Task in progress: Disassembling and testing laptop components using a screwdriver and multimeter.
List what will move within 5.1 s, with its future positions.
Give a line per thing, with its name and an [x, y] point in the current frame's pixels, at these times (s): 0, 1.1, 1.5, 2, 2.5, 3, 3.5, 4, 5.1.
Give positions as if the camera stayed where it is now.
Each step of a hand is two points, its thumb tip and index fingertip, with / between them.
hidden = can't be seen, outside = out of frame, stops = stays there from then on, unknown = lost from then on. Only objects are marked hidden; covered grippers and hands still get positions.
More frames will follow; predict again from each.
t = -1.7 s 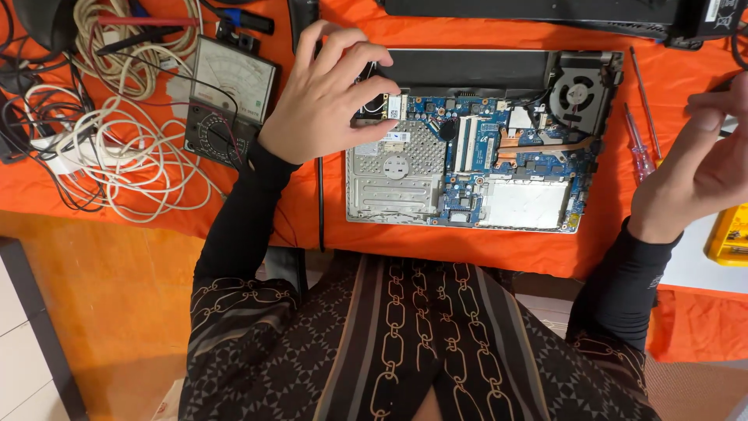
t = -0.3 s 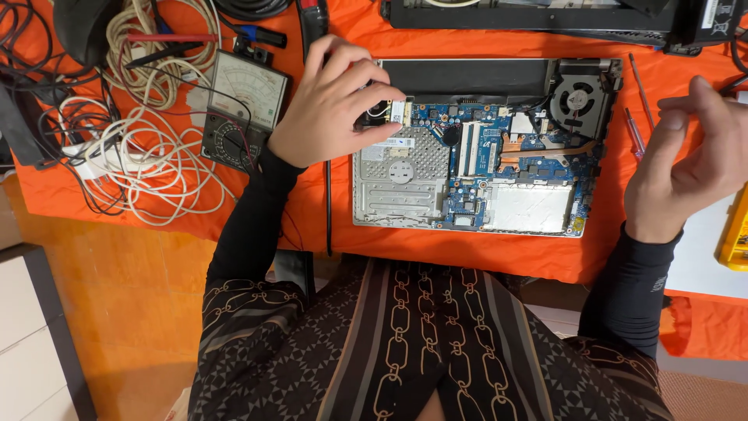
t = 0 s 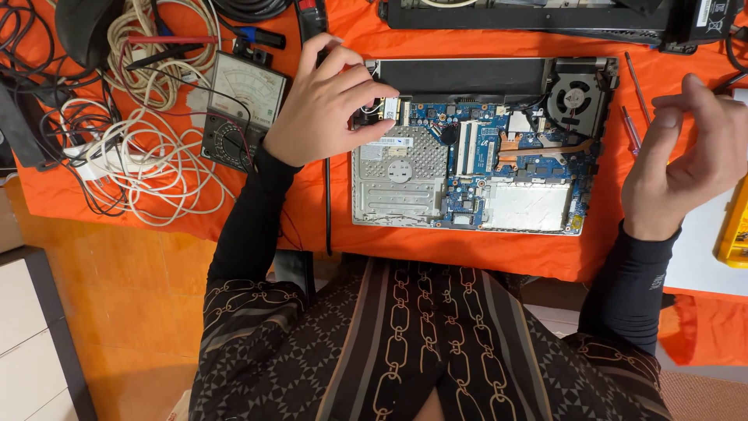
small wireless card with white label: [392, 109] [396, 113] [398, 114] [393, 98] [420, 96] [431, 72] [427, 74] stops
left hand: [387, 119]/[384, 96] [393, 124]/[386, 104] [392, 127]/[387, 100] [389, 116]/[383, 92] [395, 104]/[406, 82] [412, 96]/[411, 85] [408, 94]/[409, 78] [407, 90]/[416, 63] [410, 93]/[413, 44]
right hand: [676, 126]/[680, 94] [666, 129]/[664, 96] [664, 130]/[664, 100] [664, 134]/[662, 103] [665, 133]/[663, 102] [509, 110]/[516, 86] [442, 84]/[443, 77] [437, 85]/[435, 77] [436, 86]/[435, 83]

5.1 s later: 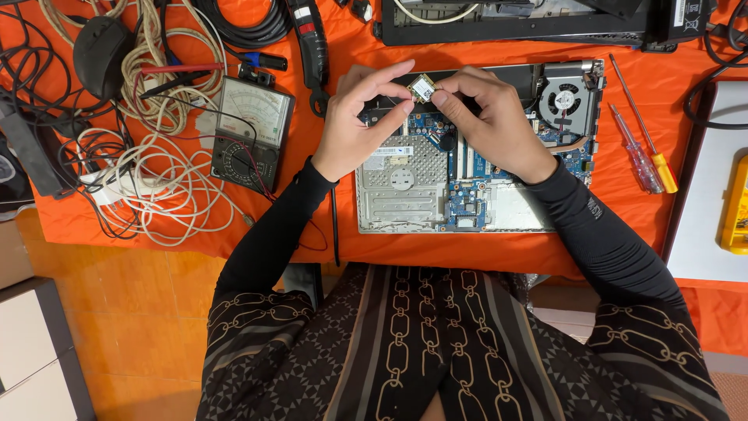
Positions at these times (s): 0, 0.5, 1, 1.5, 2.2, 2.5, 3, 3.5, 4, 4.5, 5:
small wireless card with white label: [422, 89] [422, 89] [434, 74] [432, 84] [437, 88] [433, 77] [434, 77] [435, 80] [432, 82] [425, 82] [428, 86]
left hand: [411, 108]/[411, 64] [411, 110]/[411, 65] [410, 103]/[417, 94] [391, 112]/[419, 99] [423, 137]/[426, 108] [428, 137]/[429, 98] [430, 136]/[430, 102] [430, 131]/[430, 107] [426, 132]/[426, 107] [427, 138]/[417, 108] [430, 141]/[423, 109]
right hand: [435, 100]/[434, 98] [436, 98]/[435, 95] [448, 84]/[450, 80] [458, 77]/[453, 58] [695, 120]/[692, 103] [679, 161]/[687, 146] [641, 179]/[651, 161] [624, 183]/[621, 180] [597, 185]/[595, 185] [587, 192]/[588, 187] [595, 189]/[594, 186]

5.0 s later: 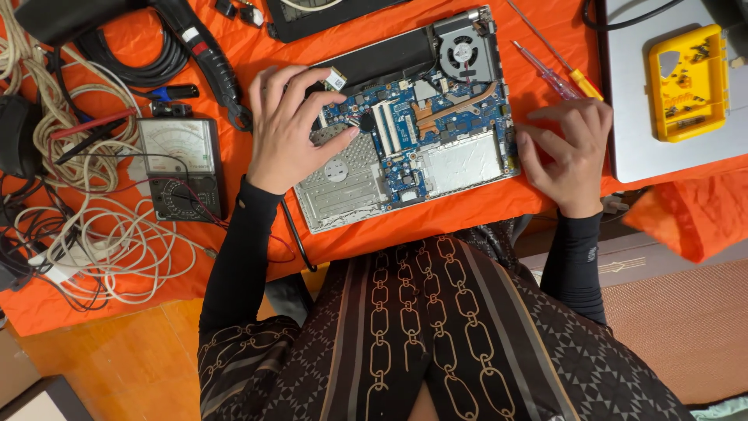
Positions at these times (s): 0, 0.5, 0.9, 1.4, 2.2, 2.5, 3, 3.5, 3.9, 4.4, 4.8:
small wireless card with white label: [335, 80] [336, 77] [330, 77] [327, 96] hidden hidden [321, 88] stops
thin black laptop cable: [437, 69] [437, 69] [437, 69] [437, 69] [403, 82] [397, 87] [403, 78] [407, 76] [407, 78] [415, 73] [441, 36]
left hand: [355, 132]/[337, 104] [357, 130]/[337, 101] [353, 133]/[333, 104] [351, 147]/[327, 115] [381, 158]/[356, 96] [389, 160]/[377, 98] [390, 152]/[395, 102] [389, 151]/[395, 102] [388, 150]/[396, 102] [389, 153]/[395, 105] [394, 148]/[384, 103]
right hand: [526, 131]/[525, 129] [575, 100]/[577, 82] [561, 84]/[566, 74] [558, 110]/[566, 93] [409, 93]/[412, 77] [403, 96]/[413, 87] [410, 92]/[422, 88] [412, 95]/[425, 89] [417, 95]/[428, 89] [422, 89]/[434, 80] [454, 46]/[453, 38]

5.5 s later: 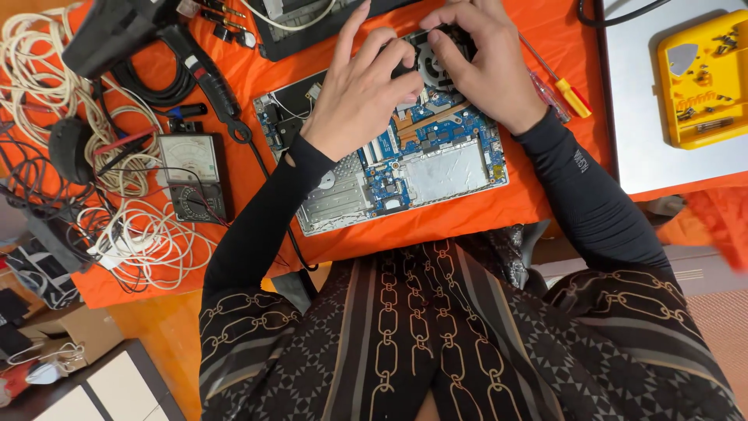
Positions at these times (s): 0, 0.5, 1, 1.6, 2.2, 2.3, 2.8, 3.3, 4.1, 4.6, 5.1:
thin black laptop cable: [425, 37] [419, 73] [427, 94] [421, 94] [421, 91] [424, 88] [424, 96] [429, 97] [442, 95] [448, 96] [435, 104]
left hand: [408, 93]/[402, 96] [409, 88]/[404, 83] [425, 105]/[394, 76] [420, 109]/[392, 77] [402, 108]/[399, 78] [405, 113]/[402, 79] [413, 132]/[402, 80] [417, 135]/[399, 74] [420, 132]/[389, 63] [408, 121]/[384, 62] [340, 130]/[318, 85]
right hand: [440, 39]/[436, 26] [452, 70]/[453, 64] [443, 102]/[440, 92] [437, 105]/[435, 92] [434, 104]/[434, 92] [437, 102]/[435, 92] [440, 105]/[437, 94] [444, 103]/[442, 95] [455, 103]/[455, 93] [460, 101]/[458, 95] [460, 109]/[447, 110]

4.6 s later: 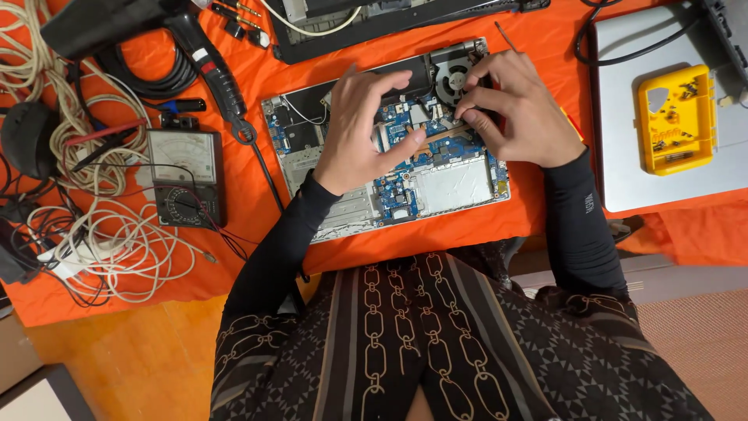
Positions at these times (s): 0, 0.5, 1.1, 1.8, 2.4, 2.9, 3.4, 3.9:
red multimeter probe: [105, 131] [102, 131] [99, 130] [121, 121] [295, 126] [439, 130] [518, 89] [491, 113]
black multimeter probe: [99, 151] [100, 148] [101, 146] [78, 143] [267, 137] [414, 133] [398, 84] [421, 101]
thin black laptop cable: [456, 115] [442, 121] [429, 117] hidden hidden hidden hidden hidden
left hand: [420, 134]/[405, 77] [363, 136]/[348, 90] [99, 161]/[64, 154] [88, 142]/[71, 133] [359, 154]/[373, 120] [367, 156]/[417, 137] [406, 97]/[404, 89] [424, 107]/[424, 99]
right hand: [466, 120]/[464, 115] [465, 128]/[454, 128] [457, 115]/[443, 119] [449, 95]/[441, 92] [384, 124]/[380, 103] [425, 122]/[424, 104] [503, 92]/[505, 87] [503, 109]/[493, 115]

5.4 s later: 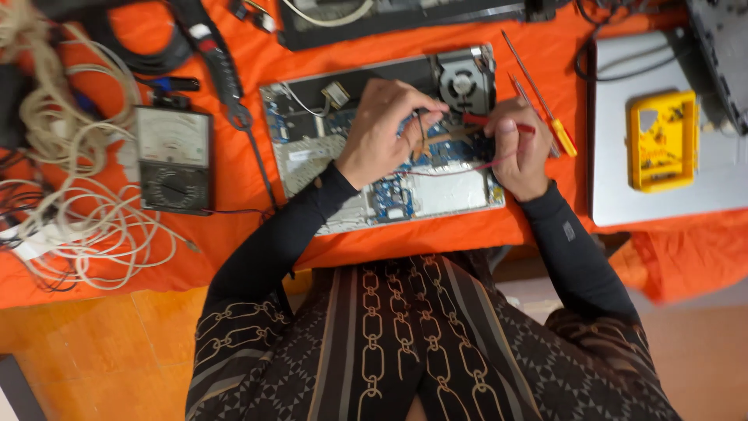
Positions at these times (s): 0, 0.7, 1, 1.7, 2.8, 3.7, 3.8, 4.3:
red multimeter probe: [496, 123] [498, 125] [498, 125] [499, 129] [500, 127] [466, 109] [462, 111] [455, 113]
black multimeter probe: [430, 109] [435, 115] [430, 115] [443, 122] [425, 109] [400, 90] stops
left hand: [438, 119]/[435, 111] [422, 118]/[438, 112] [434, 125]/[435, 118] [439, 123]/[439, 120] [429, 110]/[432, 109] [410, 91]/[405, 85] stops
right hand: [504, 119]/[498, 125] [505, 117]/[500, 125] [502, 119]/[500, 129] [503, 120]/[498, 126] [503, 125]/[502, 128] [471, 103]/[462, 110] [466, 107]/[457, 113] [456, 113]/[449, 118]

